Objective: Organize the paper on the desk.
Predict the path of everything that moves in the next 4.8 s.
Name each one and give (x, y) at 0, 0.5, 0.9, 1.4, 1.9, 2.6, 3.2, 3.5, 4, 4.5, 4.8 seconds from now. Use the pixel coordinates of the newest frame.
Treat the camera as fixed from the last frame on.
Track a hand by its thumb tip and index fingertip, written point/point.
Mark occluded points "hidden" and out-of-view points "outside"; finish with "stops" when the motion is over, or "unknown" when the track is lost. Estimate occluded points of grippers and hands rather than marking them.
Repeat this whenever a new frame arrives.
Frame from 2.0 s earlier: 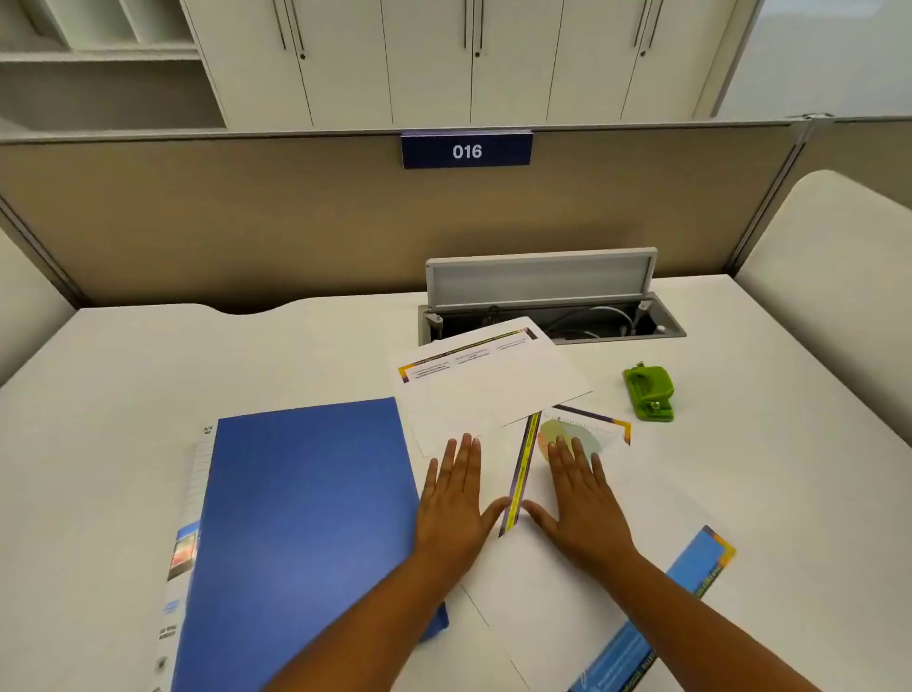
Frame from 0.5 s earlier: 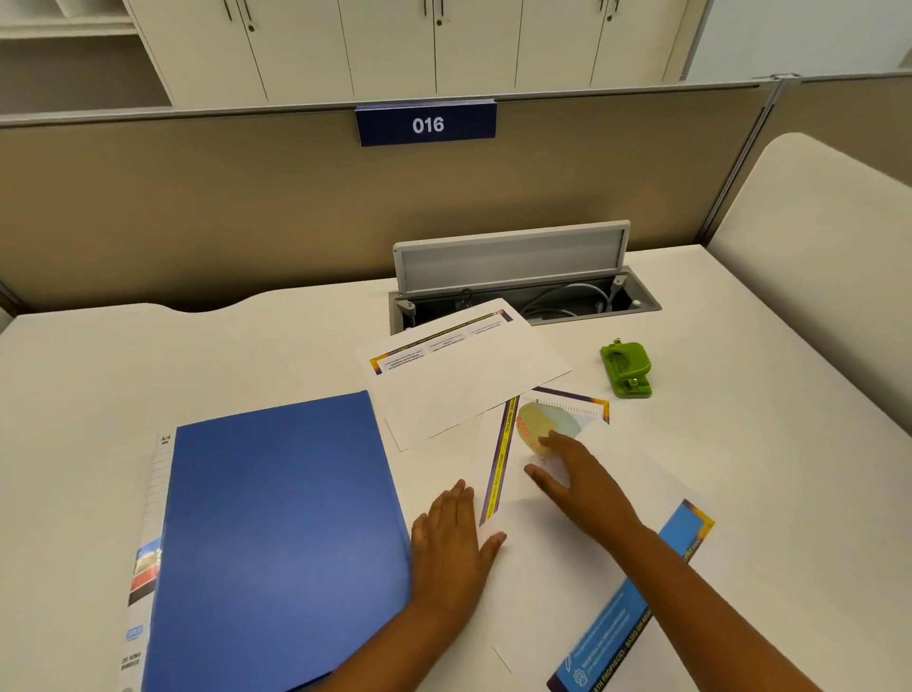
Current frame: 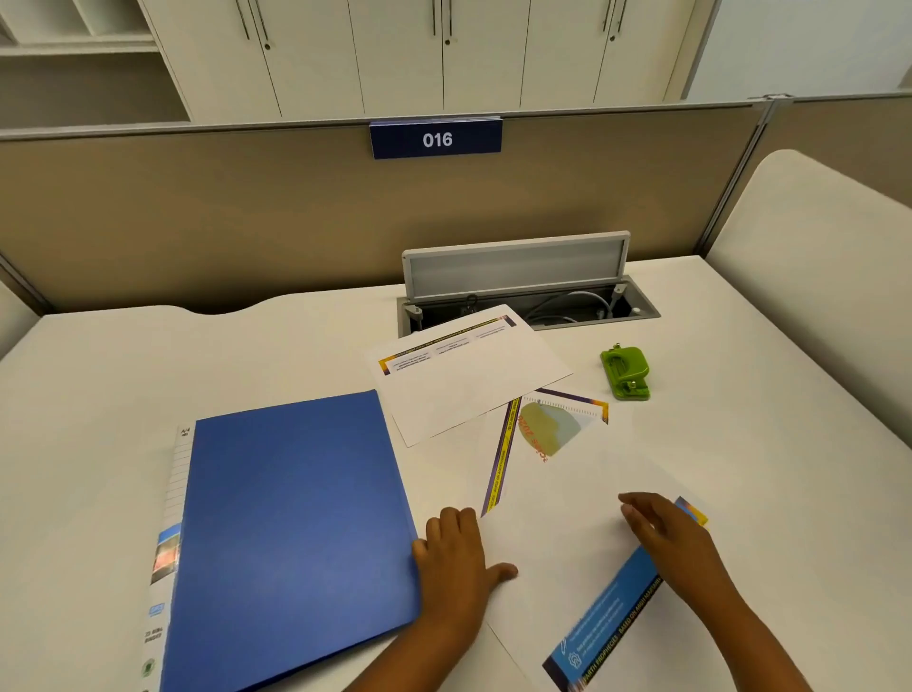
white sheet with blue banner: (587, 556) (586, 552) (577, 503) (642, 490) (640, 517) (612, 543) (619, 549) (624, 515) (572, 389) (567, 410) (561, 400)
white sheet with yellow stripe and round chart: (539, 445) (539, 445) (539, 445) (539, 445) (517, 467) (520, 476) (528, 462) hidden hidden hidden hidden
left hand: (540, 621)/(482, 567) (500, 538)/(486, 534) (475, 510)/(484, 497) (484, 506)/(476, 486) (536, 596)/(485, 527) (502, 533)/(498, 539) (548, 557)/(530, 524) (540, 532)/(517, 490) (460, 418)/(466, 390) (457, 438)/(460, 427) (461, 430)/(461, 426)
right hand: (623, 509)/(617, 498) (673, 532)/(654, 522) (663, 522)/(676, 517) (711, 507)/(722, 492) (703, 527)/(715, 520) (673, 552)/(693, 543) (682, 542)/(707, 538) (701, 523)/(709, 495) (656, 449)/(664, 431) (634, 462)/(633, 436) (624, 469)/(620, 453)

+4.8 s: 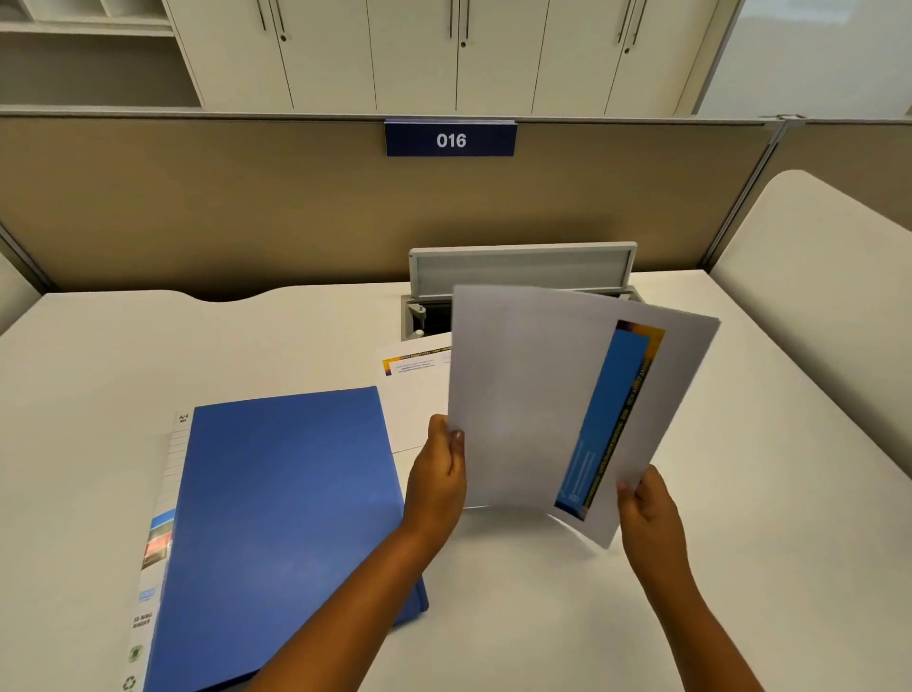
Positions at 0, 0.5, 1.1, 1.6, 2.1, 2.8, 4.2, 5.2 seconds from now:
white sheet with blue banner: (563, 407) (599, 458) (610, 488) (611, 493) (626, 495) (607, 542) hidden hidden
white paper with three text boxes: (419, 392) (419, 392) (472, 381) (483, 362) (487, 354) (522, 507) (568, 435) (567, 405)
left hand: (463, 431)/(463, 426) (449, 449)/(438, 411) (437, 447)/(438, 413) (417, 429)/(431, 425) (372, 400)/(393, 379) (395, 498)/(434, 470) (483, 396)/(470, 360) (455, 407)/(454, 387)
right hand: (623, 478)/(619, 462) (668, 502)/(673, 491) (682, 533)/(690, 526) (686, 544)/(696, 538) (696, 552)/(705, 544) (626, 524)/(612, 530) (602, 437)/(615, 414) (592, 433)/(598, 411)

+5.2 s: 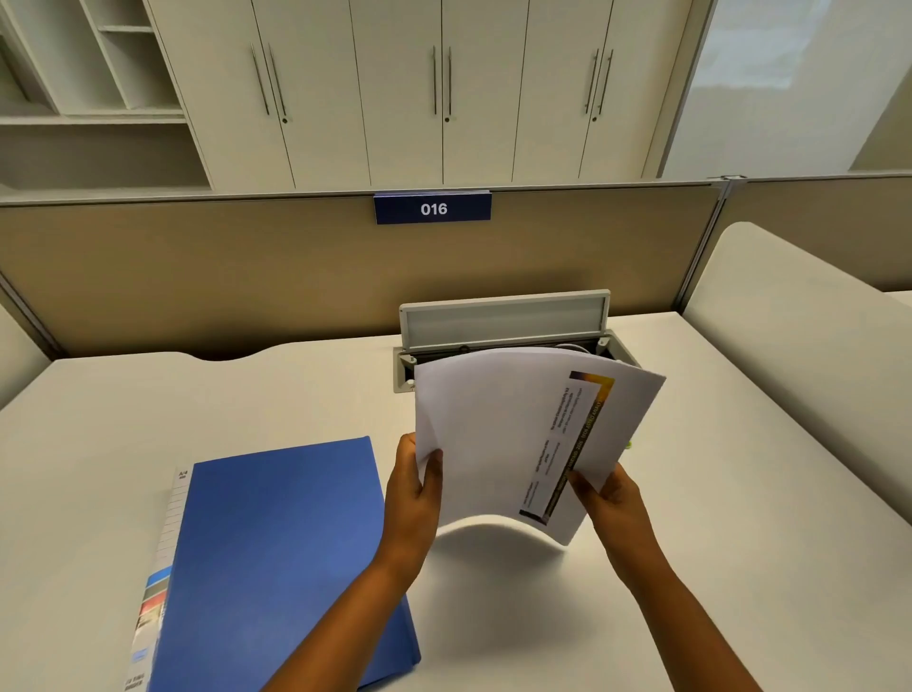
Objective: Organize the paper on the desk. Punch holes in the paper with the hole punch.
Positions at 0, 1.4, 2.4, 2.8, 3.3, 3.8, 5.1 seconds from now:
white paper with three text boxes: (520, 439) (474, 422) (479, 512) (435, 495) (437, 498) (430, 492) (430, 482)
green hole punch: (607, 412) (607, 412) (607, 412) (607, 412) (598, 412) (597, 445) (512, 515)
left hand: (439, 450)/(437, 431) (405, 466)/(415, 463) (409, 509)/(406, 495) (386, 513)/(384, 497) (387, 516)/(388, 502) (383, 518)/(382, 504) (383, 522)/(380, 506)
right hand: (570, 470)/(572, 449) (550, 517)/(562, 490) (599, 500)/(575, 472) (596, 462)/(611, 449) (601, 410)/(647, 403) (600, 439)/(607, 450) (519, 518)/(514, 506)

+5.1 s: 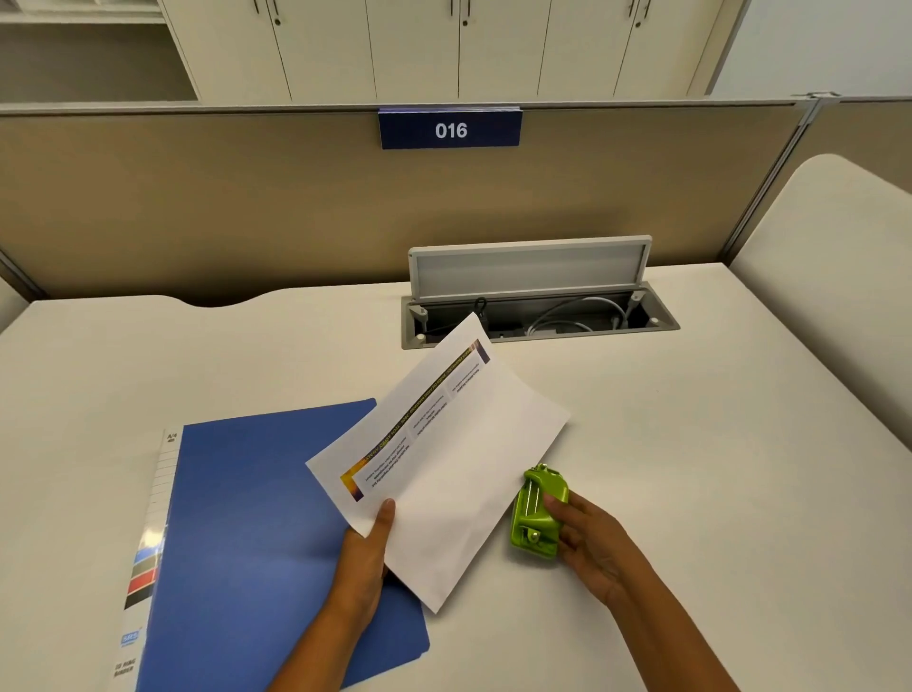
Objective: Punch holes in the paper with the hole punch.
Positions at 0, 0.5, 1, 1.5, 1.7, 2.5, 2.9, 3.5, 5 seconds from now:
green hole punch: (539, 512) (555, 485) (536, 501) (520, 513) (520, 512) (523, 512) (525, 511) (526, 511) (614, 475)
right hand: (541, 501)/(535, 487) (558, 472)/(553, 461) (536, 487)/(531, 475) (521, 501)/(514, 495) (524, 499)/(516, 498) (522, 509)/(520, 501) (523, 507)/(521, 498) (522, 509)/(520, 501) (610, 469)/(605, 466)

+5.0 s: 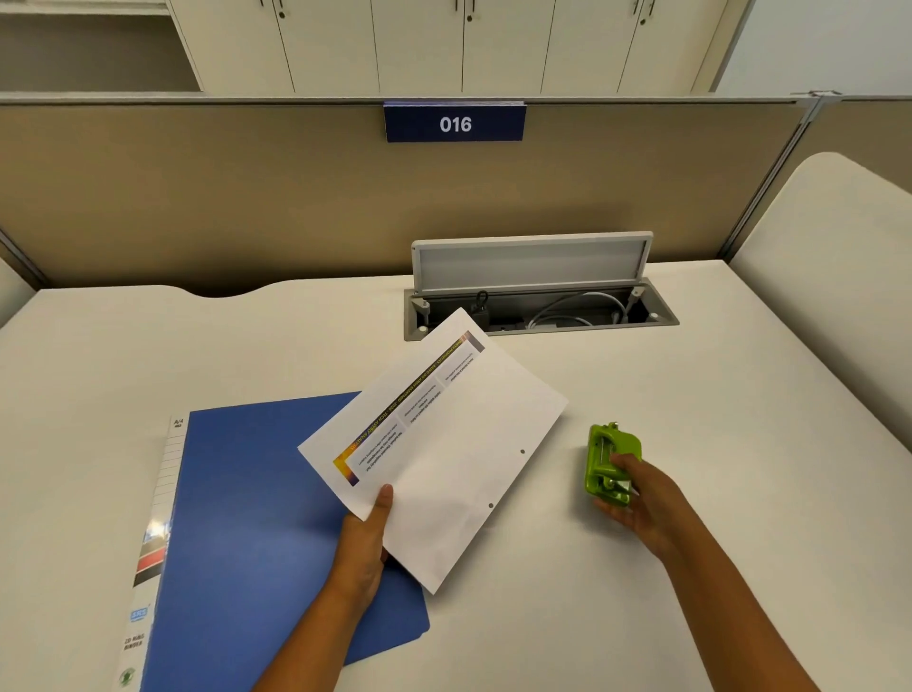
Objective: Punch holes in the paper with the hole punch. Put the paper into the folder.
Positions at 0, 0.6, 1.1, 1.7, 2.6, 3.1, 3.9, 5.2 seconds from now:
white paper with three text boxes: (435, 445) (437, 448) (437, 446) (472, 451) (498, 460) (529, 445) (577, 437) hidden
green hole punch: (611, 464) (627, 392) (637, 368) stops
blue ring binder folder: (275, 531) (275, 531) (275, 531) (275, 531) (275, 531) (277, 538) (343, 513) (332, 512)
left hand: (388, 483)/(387, 468) (389, 484)/(387, 467) (400, 468)/(387, 460) (417, 488)/(410, 463) (377, 561)/(346, 509) (356, 651)/(333, 560) (404, 570)/(401, 516) outside
right hand: (608, 459)/(603, 455) (628, 379)/(630, 391) (644, 365)/(651, 387) (573, 380)/(581, 377) (596, 512)/(581, 483) (591, 526)/(586, 495) (623, 532)/(625, 504) unknown

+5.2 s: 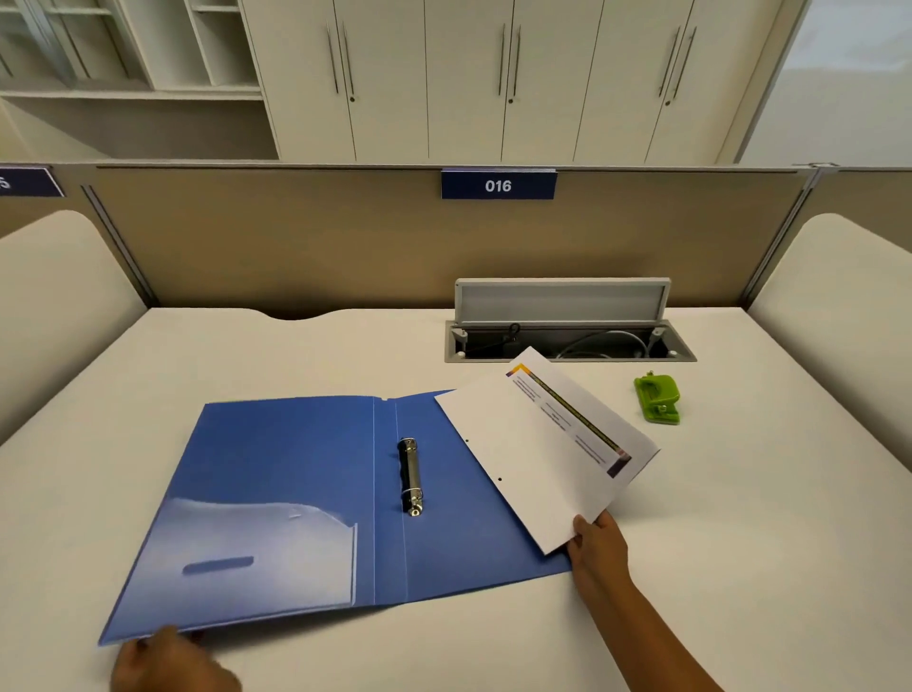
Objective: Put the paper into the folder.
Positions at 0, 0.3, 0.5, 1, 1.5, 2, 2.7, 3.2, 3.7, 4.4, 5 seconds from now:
white paper with three text boxes: hidden (545, 442) (547, 442) (548, 443) (550, 442) (552, 442) (558, 451) (547, 464) (536, 460) (541, 458) (545, 468)
blue ring binder folder: (378, 499) (385, 497) (385, 497) (385, 497) (385, 497) (387, 497) (409, 520) (426, 528) stops
left hand: outside/(6, 649) (240, 559)/(209, 551) (366, 497)/(355, 477) (418, 486)/(419, 486) (417, 486)/(423, 487) (426, 484)/(427, 486) (457, 500)/(456, 503) (454, 473)/(455, 488) (451, 463)/(449, 468) (458, 473)/(454, 476) (474, 499)/(470, 513)

